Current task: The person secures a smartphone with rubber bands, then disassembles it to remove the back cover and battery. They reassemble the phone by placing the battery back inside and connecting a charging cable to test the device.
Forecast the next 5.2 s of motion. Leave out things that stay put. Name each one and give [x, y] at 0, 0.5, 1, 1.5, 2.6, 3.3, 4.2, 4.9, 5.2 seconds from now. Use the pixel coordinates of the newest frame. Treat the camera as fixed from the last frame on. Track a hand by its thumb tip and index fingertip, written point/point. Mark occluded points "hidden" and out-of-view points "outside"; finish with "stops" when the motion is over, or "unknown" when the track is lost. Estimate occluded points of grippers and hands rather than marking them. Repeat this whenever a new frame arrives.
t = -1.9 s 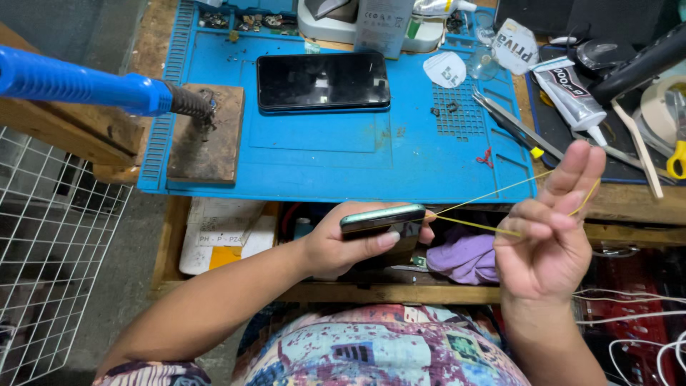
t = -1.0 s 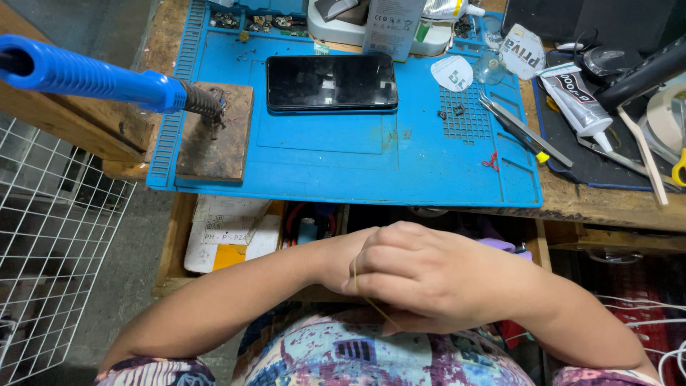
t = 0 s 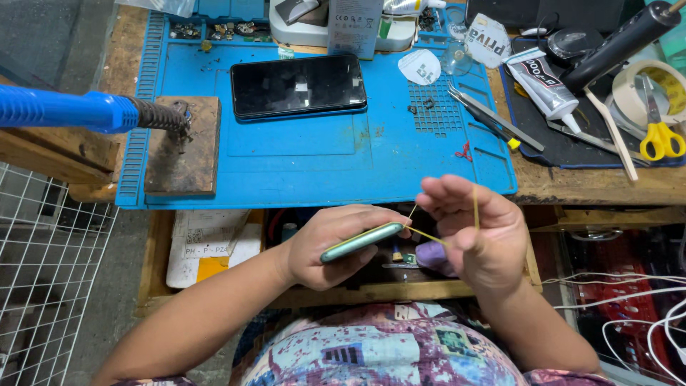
mint green smartphone: [361, 243] [384, 257] [384, 270] hidden hidden [377, 231] [358, 238] [350, 232] [308, 195]
yellow rubber band: [431, 235] [380, 248] [371, 268] hidden hidden [378, 226] [361, 194] [340, 189] [260, 177]
left hand: [373, 250]/[403, 224] [393, 272]/[409, 239] [381, 281]/[391, 267] [385, 268]/[397, 256] [377, 283]/[385, 273] [382, 237]/[410, 227] [358, 195]/[398, 194] [333, 193]/[384, 191] [248, 198]/[318, 146]
right hand: [471, 244]/[449, 186] [369, 269]/[366, 241] [378, 285]/[390, 264] [367, 261]/[375, 252] [338, 288]/[371, 266] [408, 182]/[392, 169] [402, 190]/[393, 174] [411, 208]/[405, 143] [376, 237]/[367, 182]

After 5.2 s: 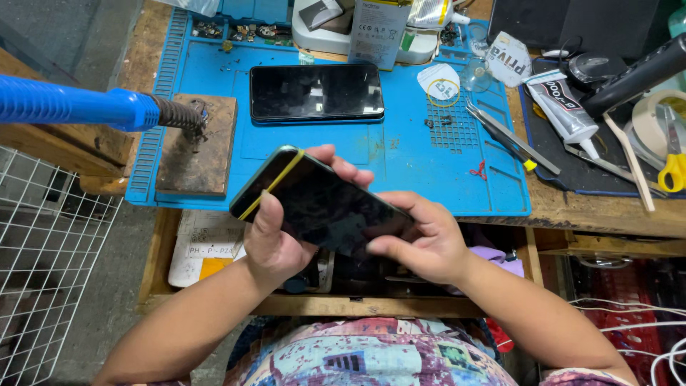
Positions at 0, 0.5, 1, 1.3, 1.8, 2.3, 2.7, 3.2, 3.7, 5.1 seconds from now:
mint green smartphone: [319, 205] [375, 258] [352, 249] [343, 232] [346, 238] [357, 245] [358, 251] [387, 237] [377, 229] [382, 252]
yellow rubber band: [273, 183] [293, 296] [318, 297] [325, 293] [325, 294] [334, 305] [332, 303] [337, 293] [341, 284] hidden
yellow rubber band: [443, 91] [443, 91] [443, 91] [443, 91] [427, 91] [411, 148] [395, 208] [376, 245] [382, 222] [386, 253]
left hand: [263, 205]/[333, 156] [292, 185]/[412, 207] [360, 219]/[403, 216] [330, 188]/[391, 179] [338, 194]/[395, 185] [349, 196]/[406, 203] [364, 212]/[410, 218] [387, 255]/[405, 251] [379, 243]/[410, 218] [385, 267]/[408, 257]
right hand: [384, 250]/[378, 194] [440, 240]/[432, 216] [431, 147]/[427, 134] [433, 107]/[441, 100] [447, 88]/[452, 86] [432, 191]/[431, 177] [409, 216]/[405, 190] [395, 283]/[378, 209] [432, 234]/[440, 215] [381, 292]/[368, 206]

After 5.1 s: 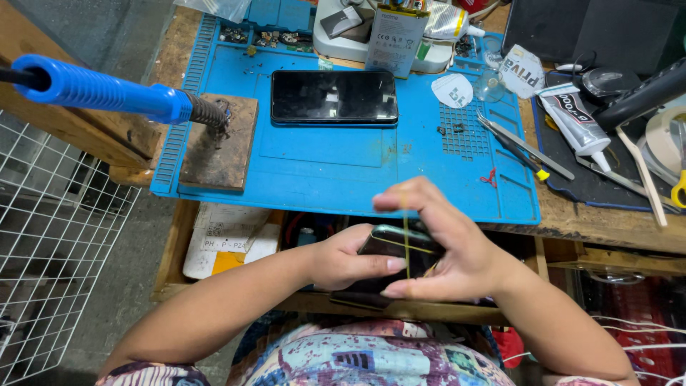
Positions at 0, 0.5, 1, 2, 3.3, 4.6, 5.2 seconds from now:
mint green smartphone: [394, 253] [343, 305] [363, 225] [399, 256] [388, 248] [366, 227] [376, 240]
yellow rubber band: hidden hidden [382, 271] hidden hidden [368, 290] [369, 294]
yellow rubber band: [406, 247] [367, 305] [398, 177] [382, 258] [397, 230] [363, 174] [380, 193]
red rubber band: [489, 178] [489, 178] [489, 178] [489, 178] hidden [491, 179] [457, 181]
left hand: [397, 267]/[421, 259] [394, 282]/[407, 277] [357, 219]/[390, 181] [407, 283]/[423, 276] [390, 249]/[413, 235] [351, 182]/[403, 190] [372, 210]/[418, 194]
right hand: [394, 291]/[386, 205] [388, 332]/[365, 311] [537, 172]/[520, 161] [399, 270]/[393, 249] [413, 190]/[398, 182] [500, 175]/[497, 161] [465, 184]/[465, 181]

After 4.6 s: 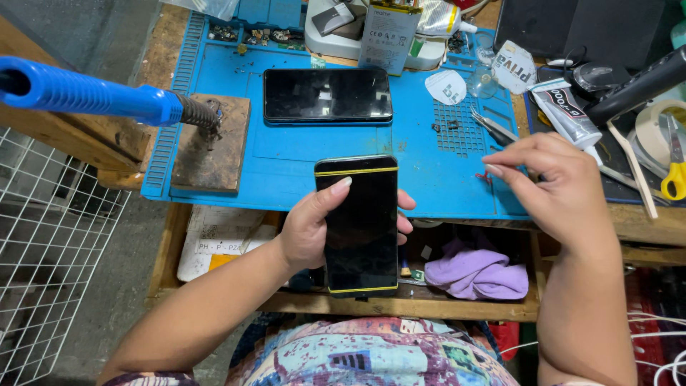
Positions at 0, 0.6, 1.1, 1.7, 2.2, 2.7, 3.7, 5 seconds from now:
mint green smartphone: [360, 225] [370, 238] [364, 231] [363, 227] [372, 237] [384, 255] [411, 237] [370, 193]
yellow rubber band: [362, 288] [364, 293] [362, 289] [363, 284] [363, 294] [357, 301] hidden [362, 258]
yellow rubber band: [356, 170] [374, 190] [365, 182] [363, 178] [378, 191] [399, 219] hidden [376, 140]
red rubber band: [485, 175] [451, 177] [418, 189] [434, 177] [440, 180] [421, 210] [443, 209] [389, 206]
left hand: [345, 179]/[398, 187] [366, 207]/[412, 191] [359, 199]/[402, 187] [357, 191]/[401, 176] [371, 205]/[413, 198] [383, 228]/[420, 208] [404, 253]/[430, 220] [306, 199]/[409, 195]
right hand: [494, 170]/[491, 157] [459, 181]/[459, 177] [429, 181]/[427, 182] [473, 158]/[463, 162] [470, 195]/[488, 160] [396, 250]/[403, 179] [447, 265]/[430, 207] [492, 251]/[529, 232]

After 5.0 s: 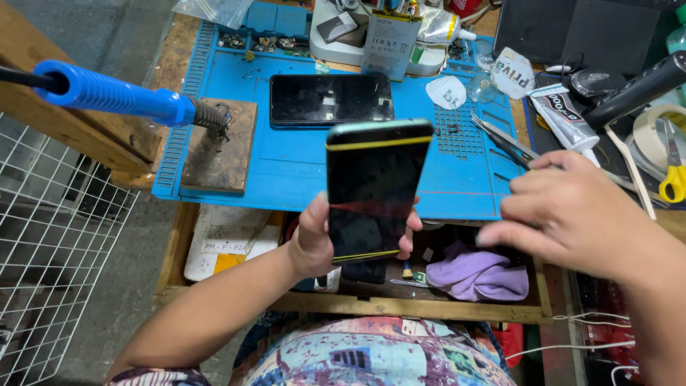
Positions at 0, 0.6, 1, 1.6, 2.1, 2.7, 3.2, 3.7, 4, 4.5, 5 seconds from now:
mint green smartphone: [373, 193] [353, 167] [358, 181] [385, 266] [402, 213] [361, 186] [392, 211] [402, 220] [409, 226] [374, 187] [374, 186]
yellow rubber band: [366, 255] [364, 238] [365, 244] [374, 283] [367, 272] [366, 254] [377, 262] [374, 259] [372, 257] [369, 254] [364, 253]
yellow rubber band: [378, 143] [345, 111] [355, 133] [396, 149] [425, 159] [356, 128] [404, 173] [394, 155] [388, 145] [378, 128] [381, 127]
red rubber band: [391, 208] [434, 159] [405, 182] [386, 226] [372, 218] [399, 191] [438, 210] [409, 198] [395, 193] [374, 185] [375, 185]
left hand: [313, 198]/[411, 196] [291, 177]/[392, 176] [296, 182]/[397, 181] [386, 217]/[424, 244] [360, 188]/[416, 218] [301, 176]/[399, 189] [342, 217]/[416, 204] [409, 271]/[426, 253] [376, 244]/[416, 201] [329, 179]/[406, 187] [329, 182]/[404, 188]
right hand: [491, 250]/[528, 232] [607, 166]/[652, 130] [585, 190]/[508, 98] [407, 308]/[369, 223] [383, 344]/[400, 320] [571, 191]/[544, 210] [466, 212]/[440, 144] [415, 286]/[418, 272] [410, 248]/[403, 208] [419, 194]/[427, 179] [411, 192]/[418, 185]

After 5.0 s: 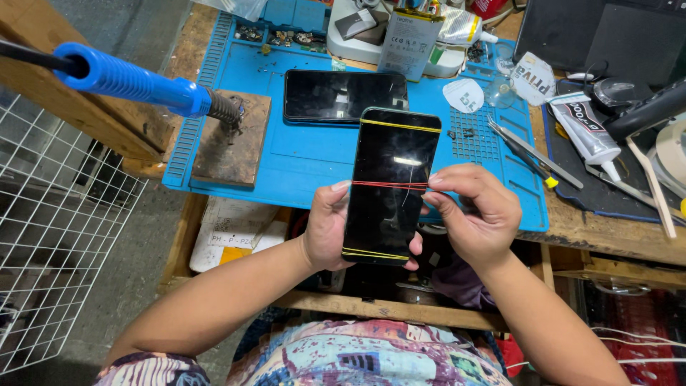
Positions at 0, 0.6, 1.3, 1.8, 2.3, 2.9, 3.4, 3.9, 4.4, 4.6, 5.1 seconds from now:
mint green smartphone: [389, 187] [390, 185] [389, 188] [390, 187] [346, 155] [357, 166] [358, 165] [354, 159] [350, 157] stops
yellow rubber band: [375, 254] [375, 253] [374, 255] [376, 253] [380, 219] [395, 225] [395, 224] [378, 228] [371, 229] [369, 232] [390, 221]
yellow rubber band: [400, 125] [401, 123] [401, 128] [401, 127] [321, 94] [331, 114] [333, 114] [337, 99] [332, 92] [338, 94] [311, 97]
red rubber band: [390, 186] [391, 184] [390, 190] [390, 188] [350, 153] [364, 171] [365, 171] [360, 160] [352, 155] [354, 158] [348, 154]
left hand: [343, 180]/[419, 190] [345, 172]/[421, 189] [344, 180]/[419, 194] [345, 178]/[419, 195] [304, 166]/[390, 158] [339, 200]/[392, 166] [337, 201]/[393, 166] [307, 166]/[399, 164] [297, 153]/[389, 157] [299, 153]/[390, 160] [302, 170]/[388, 141]
right hand: [426, 194]/[435, 188] [428, 194]/[436, 185] [430, 192]/[435, 191] [430, 189]/[434, 186] [389, 241]/[401, 229] [376, 256]/[387, 249] [373, 259]/[381, 251] [387, 249]/[406, 211] [409, 219]/[415, 213] [405, 220]/[412, 218] [405, 235]/[416, 178]

